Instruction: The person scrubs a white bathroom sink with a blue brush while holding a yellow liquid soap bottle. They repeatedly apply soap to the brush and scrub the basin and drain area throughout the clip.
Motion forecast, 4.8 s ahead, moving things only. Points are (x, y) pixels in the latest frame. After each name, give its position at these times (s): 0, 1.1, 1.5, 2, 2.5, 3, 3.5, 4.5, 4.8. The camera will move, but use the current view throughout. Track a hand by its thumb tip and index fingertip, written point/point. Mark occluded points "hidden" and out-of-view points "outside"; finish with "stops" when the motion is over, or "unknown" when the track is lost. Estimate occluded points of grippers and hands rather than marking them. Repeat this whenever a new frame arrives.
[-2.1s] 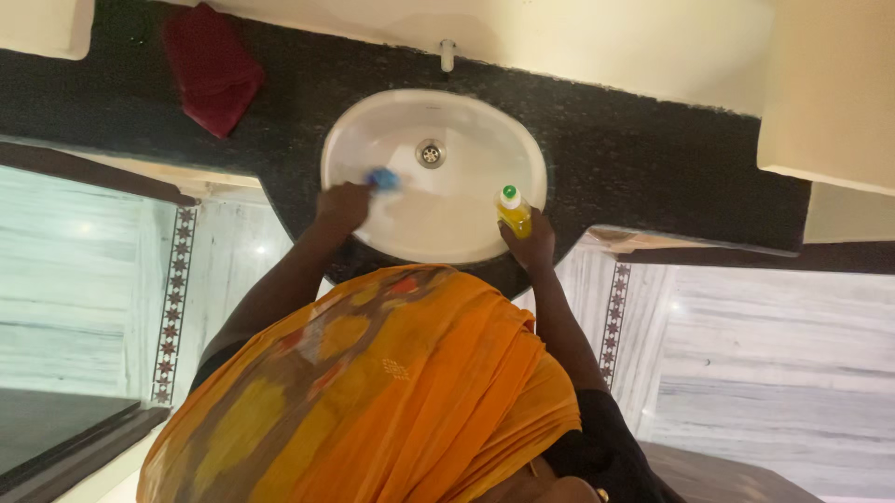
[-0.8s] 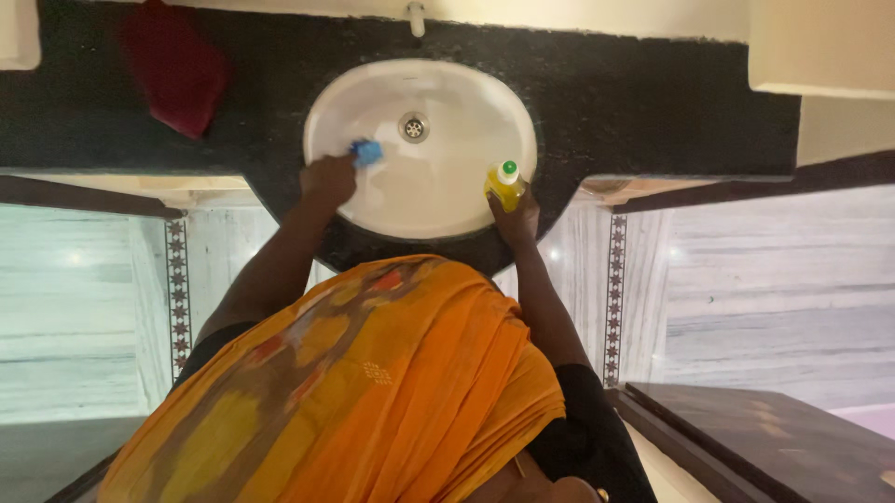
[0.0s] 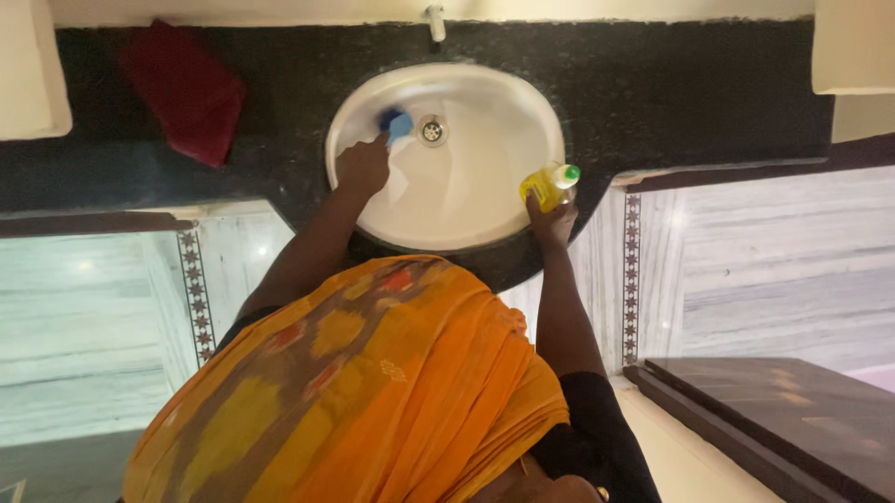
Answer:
blue scrub brush: (396, 126) (454, 203) (497, 149) (503, 142) (422, 114) (427, 125) (483, 181) (429, 160) (441, 171)
left hand: (383, 152)/(387, 134) (434, 202)/(445, 198) (478, 158)/(486, 147) (478, 161)/(487, 146) (411, 144)/(413, 126) (410, 155)/(407, 158) (453, 203)/(450, 207) (416, 181)/(408, 188) (413, 185)/(409, 189)

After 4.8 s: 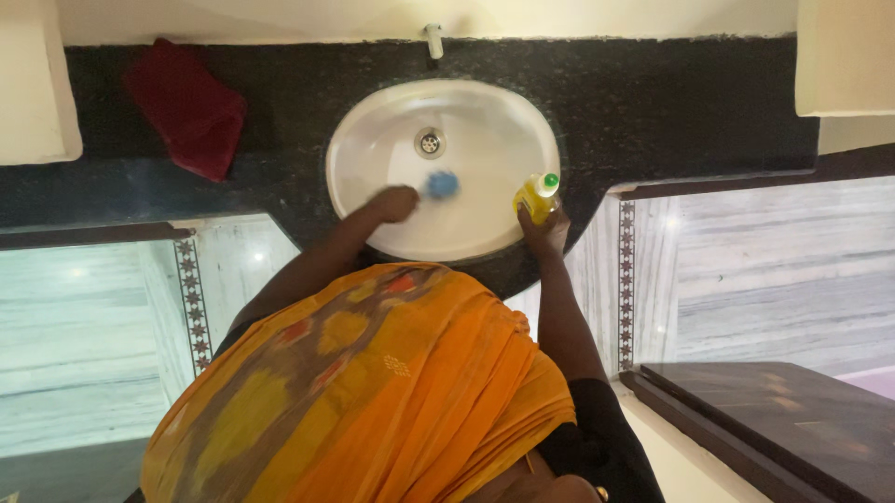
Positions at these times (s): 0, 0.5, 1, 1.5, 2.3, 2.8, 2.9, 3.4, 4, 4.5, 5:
blue scrub brush: (439, 186) (471, 215) (437, 197) (403, 168) (426, 216) (424, 211) (458, 204) (415, 125) (465, 205) (399, 130) (465, 206)
left hand: (411, 199)/(408, 203) (440, 226)/(430, 239) (416, 216)/(424, 200) (390, 185)/(393, 174) (404, 217)/(407, 208) (406, 218)/(410, 207) (441, 212)/(445, 203) (407, 139)/(405, 137) (452, 207)/(455, 202) (391, 142)/(386, 150) (446, 219)/(456, 204)

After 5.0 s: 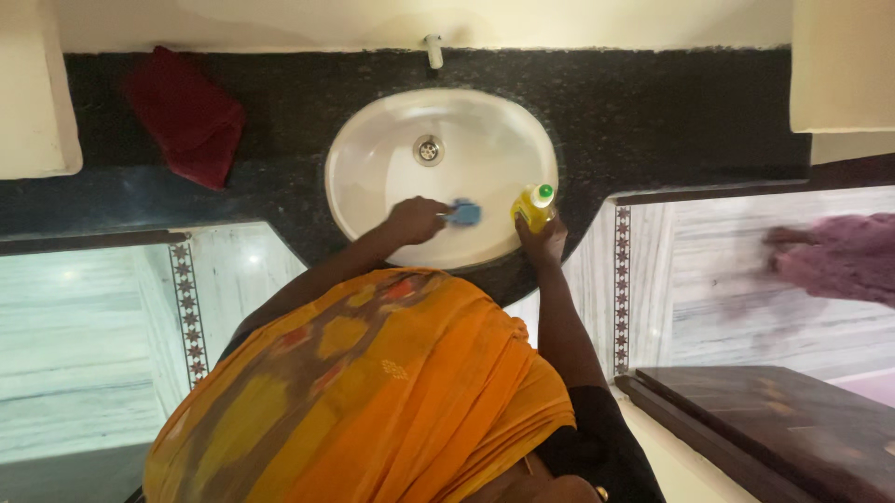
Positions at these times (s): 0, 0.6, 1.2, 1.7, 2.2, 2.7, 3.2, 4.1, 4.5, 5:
blue scrub brush: (463, 214) (385, 152) (493, 201) (394, 144) (476, 212) (405, 137) (470, 218) (401, 213) (496, 180) (388, 168)
left hand: (444, 226)/(454, 211) (370, 168)/(377, 162) (473, 210)/(484, 201) (382, 156)/(383, 157) (457, 224)/(465, 212) (382, 167)/(379, 172) (450, 243)/(446, 231) (385, 223)/(392, 213) (473, 202)/(483, 183) (371, 178)/(375, 169)

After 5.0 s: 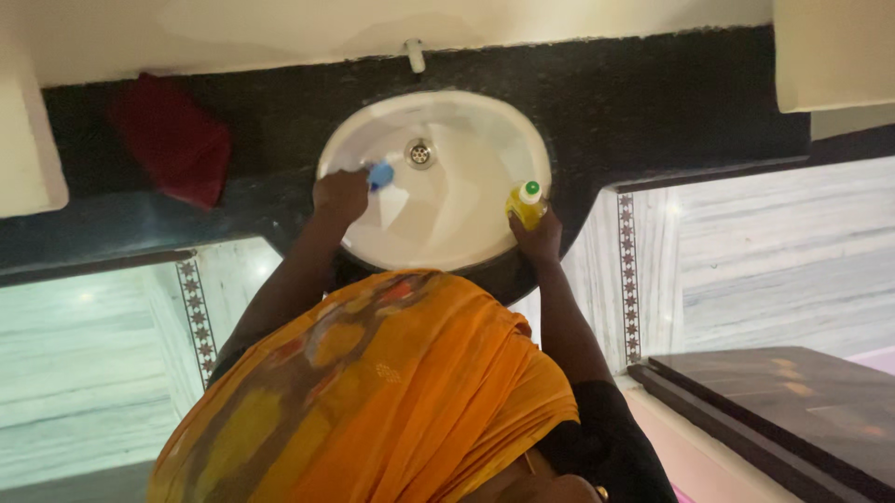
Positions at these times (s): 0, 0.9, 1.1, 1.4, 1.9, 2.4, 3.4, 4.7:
blue scrub brush: (379, 175) (387, 146) (370, 195) (443, 225) (414, 135) (421, 231) (405, 232) (459, 189)
left hand: (362, 186)/(367, 177) (375, 166)/(375, 165) (354, 207)/(357, 200) (427, 230)/(434, 220) (409, 155)/(406, 159) (408, 236)/(410, 225) (386, 241)/(394, 226) (446, 205)/(450, 196)

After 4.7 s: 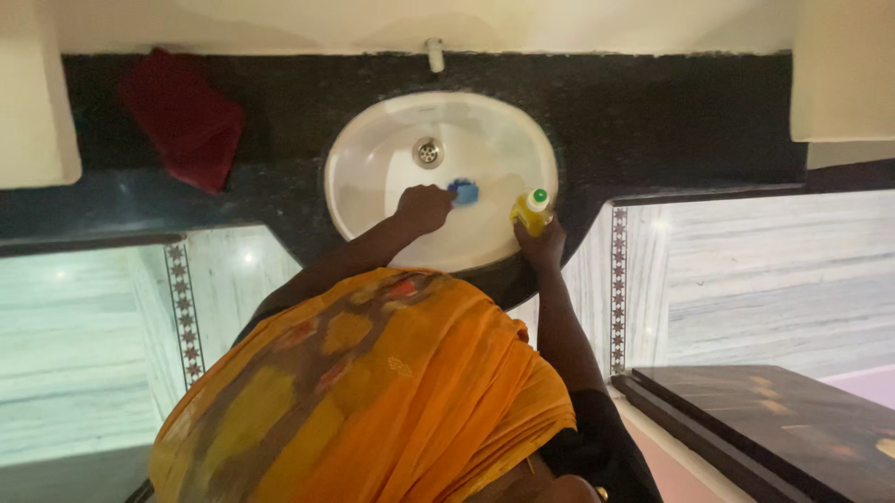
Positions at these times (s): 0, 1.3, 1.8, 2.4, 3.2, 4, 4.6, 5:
blue scrub brush: (463, 193) (423, 152) (425, 156) (455, 138) (455, 182) (388, 151) (393, 183) (446, 159)
yellow liquid soap bottle: (530, 211) (529, 212) (529, 211) (530, 212) (529, 213) (529, 207) (470, 206) (481, 205)
left hand: (448, 208)/(453, 199) (411, 170)/(412, 163) (414, 179)/(416, 175) (444, 159)/(445, 148) (440, 200)/(446, 186) (376, 174)/(380, 164) (374, 204)/(377, 196) (434, 190)/(436, 181)
right hand: (516, 220)/(532, 206) (513, 220)/(532, 205) (514, 219)/(535, 202) (514, 221)/(533, 203) (514, 221)/(535, 206) (513, 217)/(533, 199) (457, 216)/(468, 205) (466, 211)/(479, 202)

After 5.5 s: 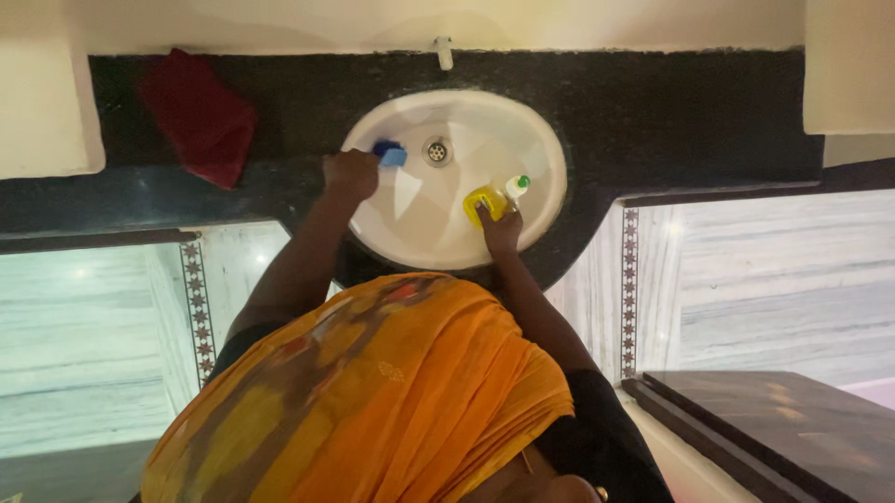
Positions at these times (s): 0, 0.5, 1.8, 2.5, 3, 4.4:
blue scrub brush: (390, 155) (393, 184) (376, 184) (391, 163) (413, 145) hidden
yellow liquid soap bottle: (494, 200) (495, 203) (489, 205) (499, 192) (499, 190) (464, 207)
left hand: (370, 175)/(365, 178) (375, 196)/(369, 197) (376, 211)/(377, 206) (393, 186)/(386, 188) (407, 175)/(405, 178) (475, 229)/(464, 198)
right hand: (479, 205)/(498, 194) (480, 207)/(496, 199) (475, 214)/(490, 198) (489, 202)/(498, 182) (489, 199)/(497, 181) (485, 198)/(465, 192)

